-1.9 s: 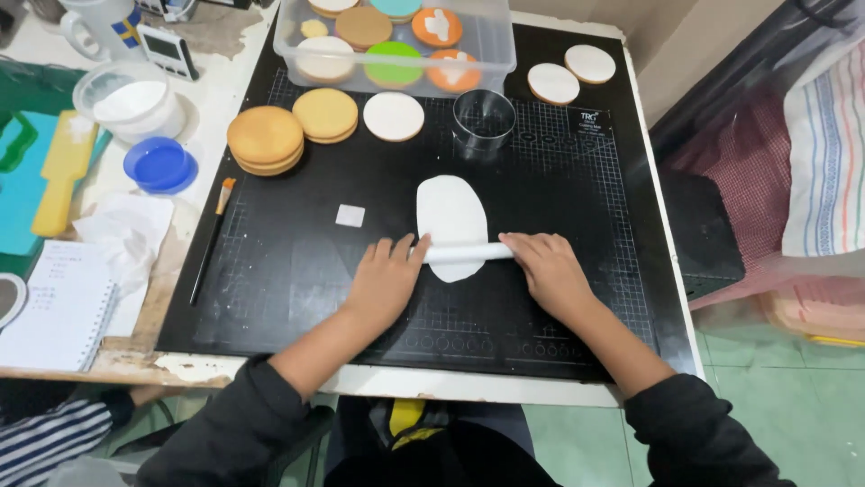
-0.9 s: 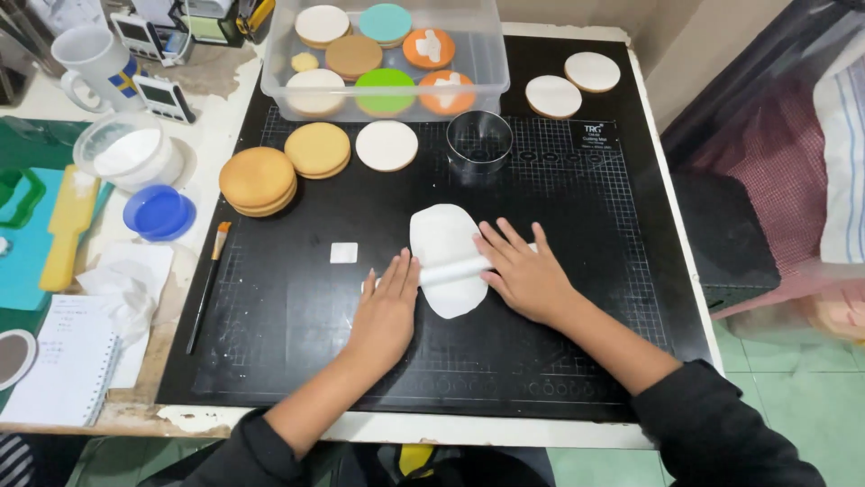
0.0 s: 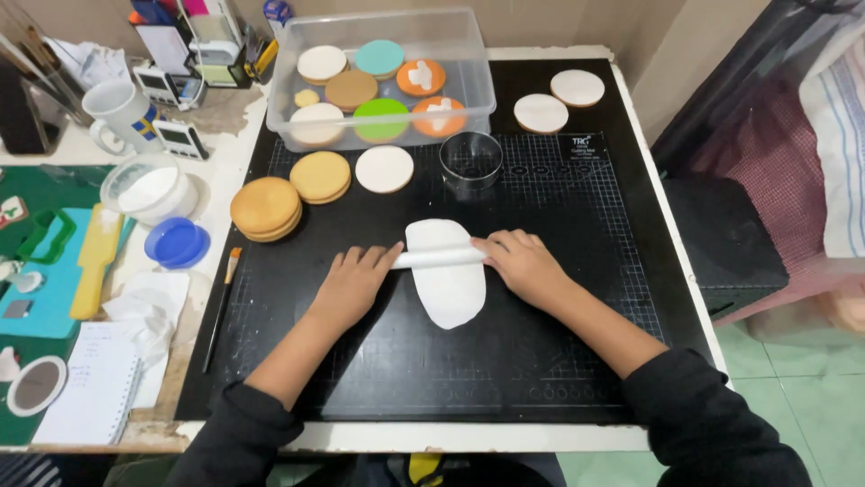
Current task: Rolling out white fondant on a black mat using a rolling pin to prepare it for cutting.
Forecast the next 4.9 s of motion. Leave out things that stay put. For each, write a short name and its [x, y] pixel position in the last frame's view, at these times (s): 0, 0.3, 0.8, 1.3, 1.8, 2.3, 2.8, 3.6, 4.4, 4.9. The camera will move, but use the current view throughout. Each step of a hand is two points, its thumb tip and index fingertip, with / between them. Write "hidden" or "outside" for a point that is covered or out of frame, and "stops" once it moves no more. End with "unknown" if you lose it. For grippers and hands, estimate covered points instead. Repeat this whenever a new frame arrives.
white rolling pin: [441, 257] [448, 305] [450, 233] [460, 267] [443, 204] [450, 247] [444, 257] [496, 295] [454, 232] [439, 241]
left hand: [380, 278]/[397, 251] [408, 317]/[423, 288] [412, 185]/[393, 153] [425, 288]/[419, 253] [417, 161]/[403, 129] [408, 266]/[414, 241] [412, 229]/[398, 205] [469, 330]/[457, 292] [510, 394]/[505, 344] [398, 203]/[381, 179]
right hand: [486, 265]/[473, 248] [511, 310]/[501, 288] [483, 169]/[500, 137] [489, 270]/[494, 238] [460, 144]/[467, 111] [492, 238]/[478, 224] [462, 202]/[455, 179] [525, 284]/[510, 260] [491, 235]/[472, 219] [461, 187]/[461, 160]

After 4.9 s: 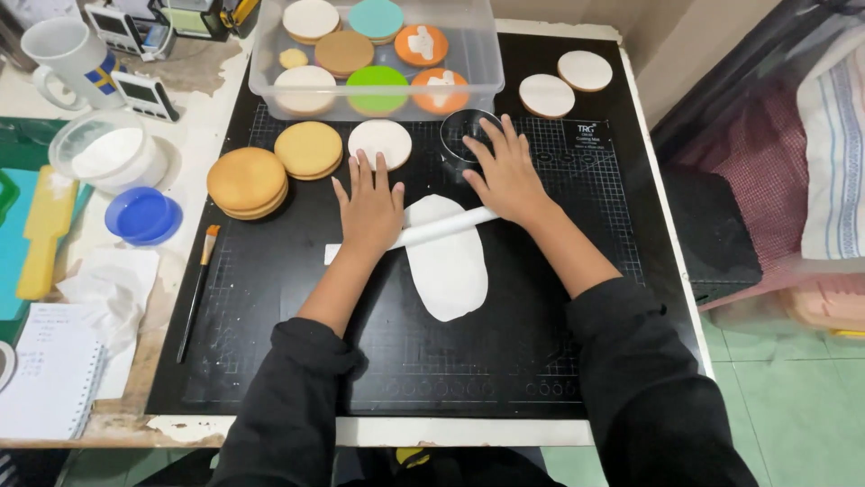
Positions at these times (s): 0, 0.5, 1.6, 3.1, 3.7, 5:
white rolling pin: [441, 226] [463, 288] [446, 238] [534, 324] [461, 304] [446, 217]
left hand: [399, 183]/[380, 155] [424, 284]/[404, 259] [422, 171]/[403, 137] [474, 251]/[495, 228] [420, 314]/[414, 279] [409, 186]/[385, 157]
right hand: [467, 169]/[468, 140] [511, 288]/[493, 265] [481, 208]/[488, 176] [608, 367]/[588, 339] [511, 312]/[489, 291] [470, 156]/[489, 118]

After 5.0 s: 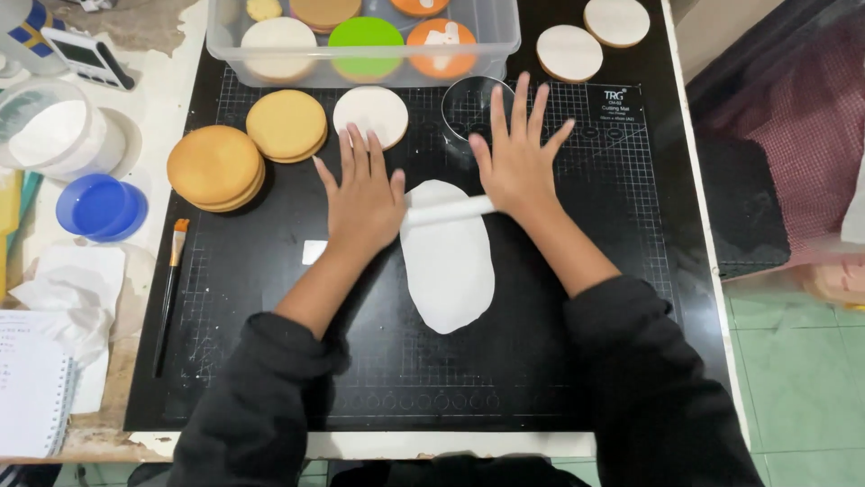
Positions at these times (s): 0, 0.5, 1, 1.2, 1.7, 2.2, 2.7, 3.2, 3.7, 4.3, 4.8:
white rolling pin: [443, 211] [449, 260] [448, 173] [450, 194] [445, 236] [450, 242] [477, 310] [449, 237] [450, 249] [441, 344] [491, 351]
left hand: [400, 175]/[372, 139] [404, 297]/[405, 256] [415, 133]/[396, 83] [420, 175]/[397, 125] [376, 258]/[387, 234] [407, 182]/[386, 141] [433, 315]/[410, 274] [378, 255]/[396, 228] [405, 201]/[388, 162] [391, 348]/[377, 303] [480, 250]/[484, 208]
right hand: [472, 139]/[494, 92] [490, 257]/[475, 224] [477, 100]/[487, 53] [469, 153]/[469, 107] [518, 232]/[500, 211] [486, 175]/[491, 132] [530, 298]/[526, 260] [530, 250]/[512, 226] [494, 212]/[504, 179] [523, 352]/[493, 329] [584, 349]/[560, 328]

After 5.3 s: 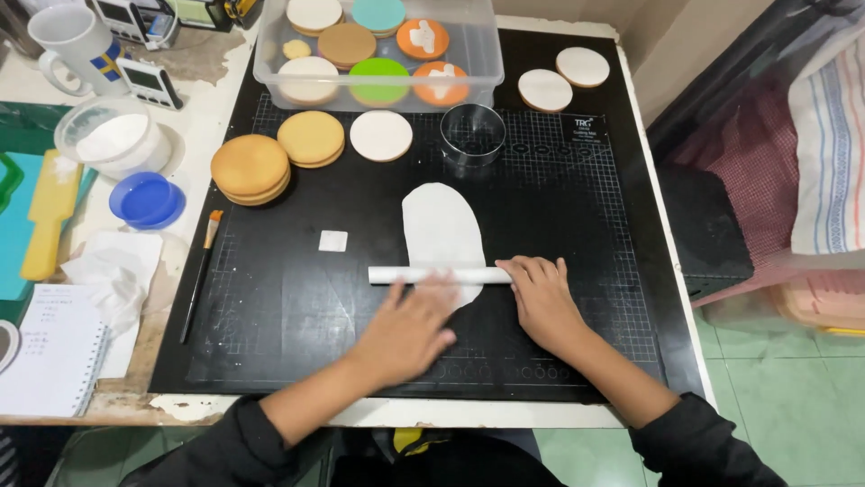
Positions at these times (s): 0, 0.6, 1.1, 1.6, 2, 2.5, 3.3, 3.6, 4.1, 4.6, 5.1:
white rolling pin: [457, 275] [455, 209] [466, 246] [449, 169] [456, 234] [439, 233] [438, 231] [434, 177] [425, 236] [447, 214] [453, 261]
left hand: [453, 340]/[462, 295] [415, 157]/[398, 118] [433, 274]/[419, 232] [421, 121]/[417, 82] [399, 250]/[422, 223] [420, 235]/[388, 204] [416, 251]/[401, 212] [405, 137]/[387, 102] [385, 242]/[394, 211] [398, 215]/[401, 191] [421, 251]/[401, 227]
right hand: [513, 284]/[499, 260] [499, 134]/[515, 105] [492, 244]/[506, 207] [480, 102]/[504, 62] [501, 241]/[492, 221] [462, 211]/[460, 179] [467, 229]/[459, 199] [452, 130]/[456, 93] [479, 237]/[461, 214] [501, 210]/[490, 195] [491, 249]/[486, 226]

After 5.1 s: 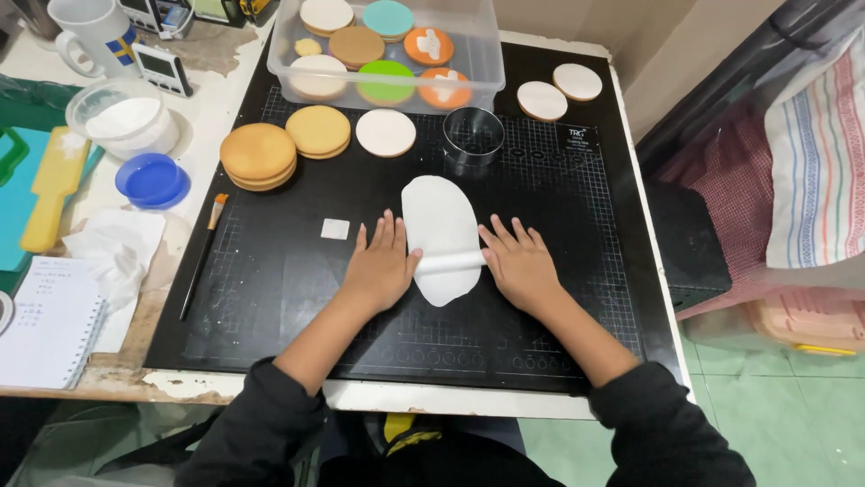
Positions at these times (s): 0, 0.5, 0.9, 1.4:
white rolling pin: [447, 261] [455, 312] [579, 226] [570, 209]
left hand: [418, 249]/[399, 226] [444, 301]/[448, 270] [448, 209]/[452, 189] [442, 225]/[446, 201]
right hand: [485, 251]/[480, 230] [516, 316]/[499, 300] [591, 279]/[604, 249] [490, 188]/[501, 150]

